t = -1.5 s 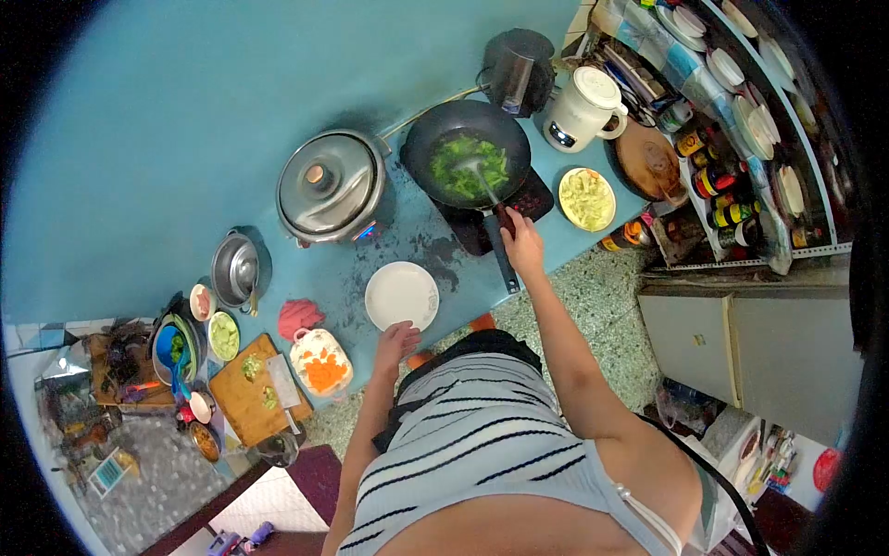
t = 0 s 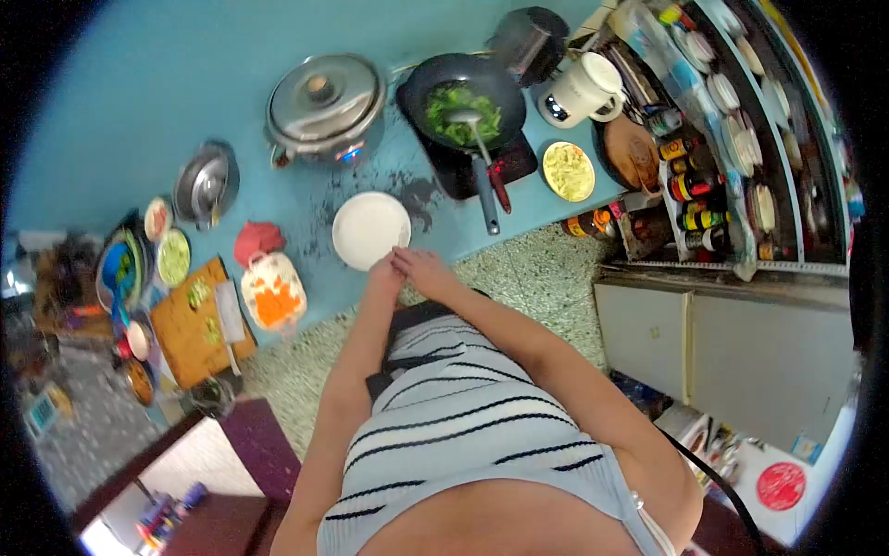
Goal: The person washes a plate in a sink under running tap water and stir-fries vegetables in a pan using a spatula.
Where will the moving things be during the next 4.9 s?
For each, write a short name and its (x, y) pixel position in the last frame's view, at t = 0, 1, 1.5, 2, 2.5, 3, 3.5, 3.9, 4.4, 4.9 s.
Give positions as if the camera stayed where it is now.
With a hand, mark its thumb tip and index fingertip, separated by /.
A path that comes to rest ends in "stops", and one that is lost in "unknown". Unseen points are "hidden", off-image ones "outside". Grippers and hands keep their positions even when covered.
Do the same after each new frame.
left hand: (390, 249)/(399, 246) (386, 225)/(401, 226) (387, 238)/(402, 246) stops
right hand: (411, 274)/(398, 260) (416, 262)/(396, 239) (422, 275)/(408, 255) (414, 275)/(397, 253) stops

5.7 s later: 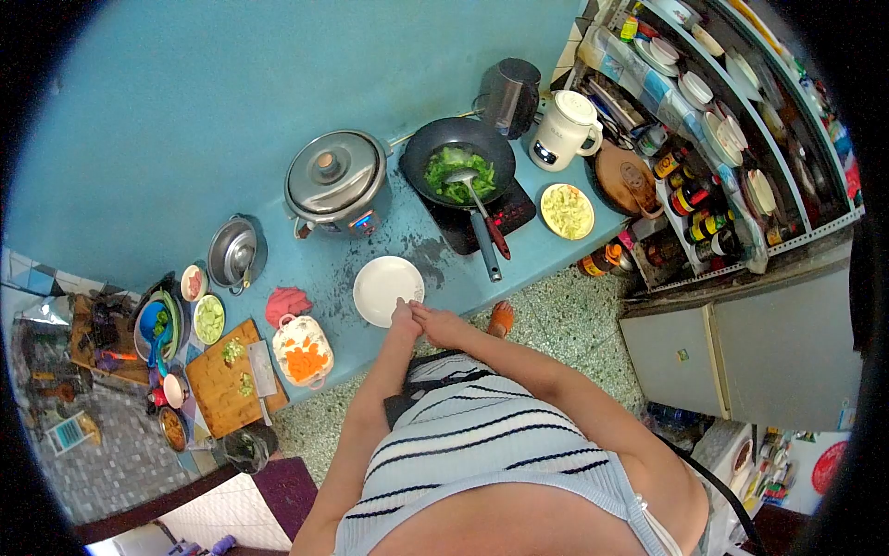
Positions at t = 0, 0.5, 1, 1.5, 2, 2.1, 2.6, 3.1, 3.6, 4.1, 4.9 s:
metal spatula with red handle: (481, 208) (481, 208) (481, 208) (481, 208) (481, 208) (481, 208) (481, 208) (481, 208) (481, 208) (476, 198) (507, 176)
left hand: (396, 298)/(409, 303) (396, 297)/(409, 303) (394, 298)/(407, 303) (394, 296)/(409, 301) (394, 296)/(408, 302) (394, 297)/(408, 303) (397, 296)/(411, 303) (399, 297)/(411, 302) (412, 283)/(427, 284) (429, 271)/(437, 270) (480, 245)/(478, 249)
right hand: (431, 335)/(413, 309) (429, 332)/(412, 309) (429, 333)/(411, 309) (429, 332)/(411, 308) (428, 333)/(411, 309) (428, 332)/(411, 308) (432, 334)/(413, 308) (432, 334)/(414, 309) (439, 316)/(421, 293) (492, 241)/(501, 216) (517, 194)/(523, 193)

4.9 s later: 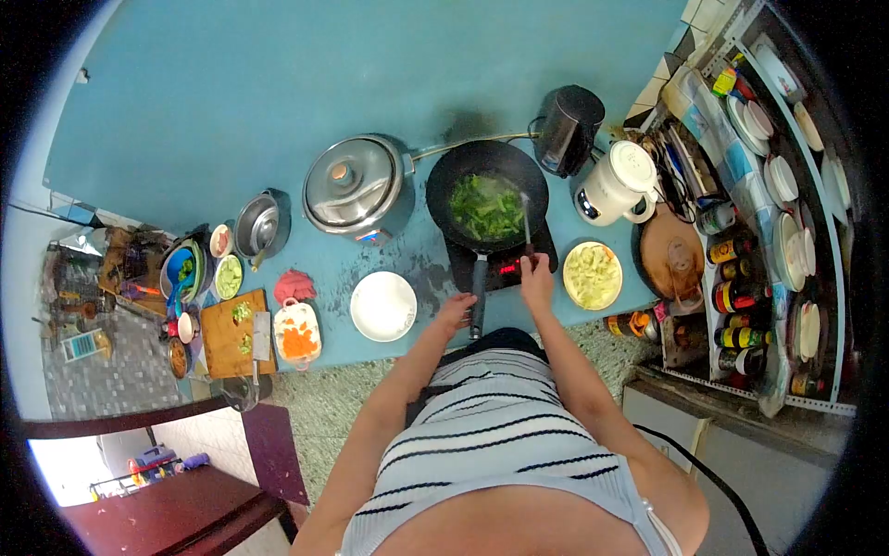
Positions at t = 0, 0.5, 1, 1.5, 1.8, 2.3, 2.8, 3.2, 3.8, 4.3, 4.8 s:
metal spatula with red handle: (526, 229) (491, 226) (515, 235) (517, 239) (482, 231) (471, 232) (495, 216) (495, 213) (515, 225) (508, 234) (499, 241)
left hand: (475, 296)/(474, 297) (419, 307)/(412, 301) (404, 330)/(401, 316) (394, 328)/(392, 322) (392, 328)/(391, 322) (392, 334)/(391, 331) (392, 331)/(392, 329) (392, 332)/(392, 330) (397, 323)/(399, 322) stops
right hand: (525, 258)/(535, 256) (500, 268)/(505, 269) (506, 267)/(517, 266) (511, 268)/(520, 269) (490, 262)/(491, 267) (477, 256)/(476, 264) (487, 234)/(492, 242) (500, 237)/(508, 220) (521, 258)/(533, 245) (520, 270)/(531, 255) (514, 273)/(523, 263)

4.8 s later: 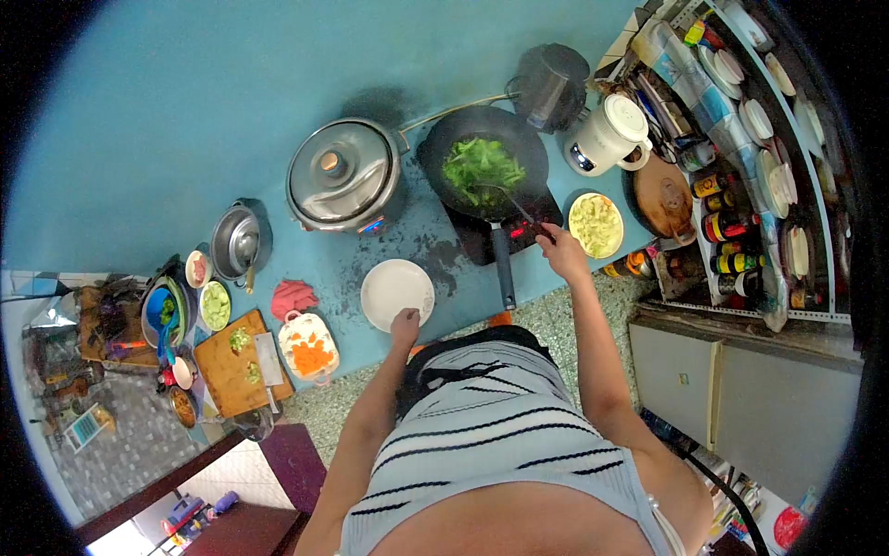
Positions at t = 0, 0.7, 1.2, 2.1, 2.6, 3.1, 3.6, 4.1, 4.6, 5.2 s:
metal spatula with red handle: (517, 207) (515, 186) (511, 185) (501, 179) (503, 189) (513, 197) (530, 194) (538, 190) (520, 204) (511, 200)
right hand: (542, 237)/(546, 225) (525, 206)/(534, 196) (522, 203)/(531, 191) (520, 208)/(518, 186) (530, 222)/(524, 197) (541, 233)/(534, 210) (541, 222)/(547, 205) (543, 222)/(549, 213) (531, 229)/(537, 218) (524, 228)/(529, 218)

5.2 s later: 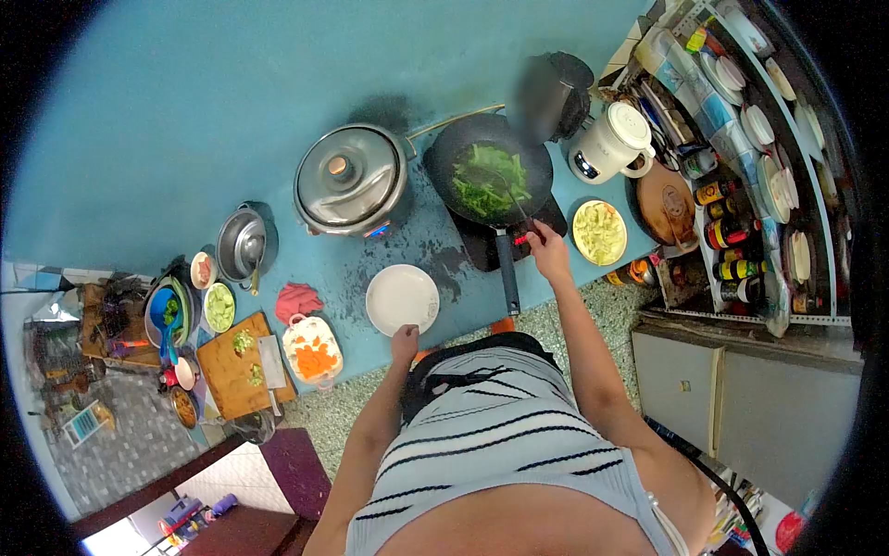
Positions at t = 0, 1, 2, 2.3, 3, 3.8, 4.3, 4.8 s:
metal spatula with red handle: (517, 206) (529, 212) (510, 209) (511, 214) (523, 181) (508, 177) (535, 198) (523, 201)
left hand: (416, 329)/(415, 328) (408, 326)/(407, 324) (384, 328)/(385, 326) (389, 329)/(390, 327) (406, 333)/(405, 333) (415, 332)/(413, 330) (412, 323)/(411, 323) (410, 320)/(410, 320)
right hand: (530, 233)/(534, 224) (540, 243)/(552, 232) (510, 232)/(522, 223) (516, 246)/(529, 236) (527, 201)/(537, 191) (520, 206)/(523, 185) (559, 243)/(558, 220) (539, 235)/(544, 218)

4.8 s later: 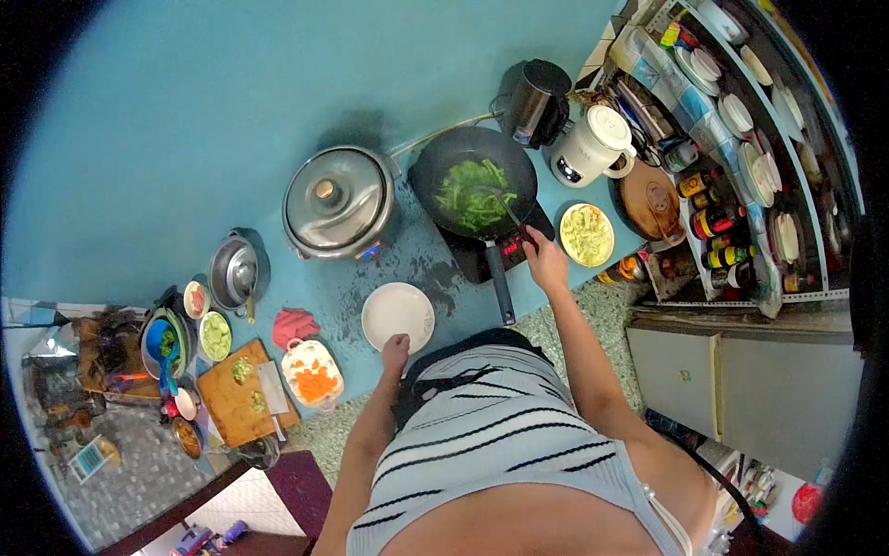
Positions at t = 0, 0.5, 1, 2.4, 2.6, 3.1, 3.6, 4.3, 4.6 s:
metal spatula with red handle: (510, 213) (510, 216) (515, 223) (495, 213) (490, 210) (490, 211) (490, 217) (494, 207) (495, 207)
left hand: (406, 337)/(406, 337) (400, 339)/(400, 340) (400, 341)/(399, 341) (406, 340)/(404, 340) (407, 340)/(404, 339) (416, 354)/(410, 350) stops
right hand: (528, 244)/(531, 227) (532, 248)/(537, 233) (543, 254)/(544, 239) (512, 239)/(515, 222) (506, 232)/(509, 216) (506, 230)/(509, 215) (506, 231)/(510, 217) stops

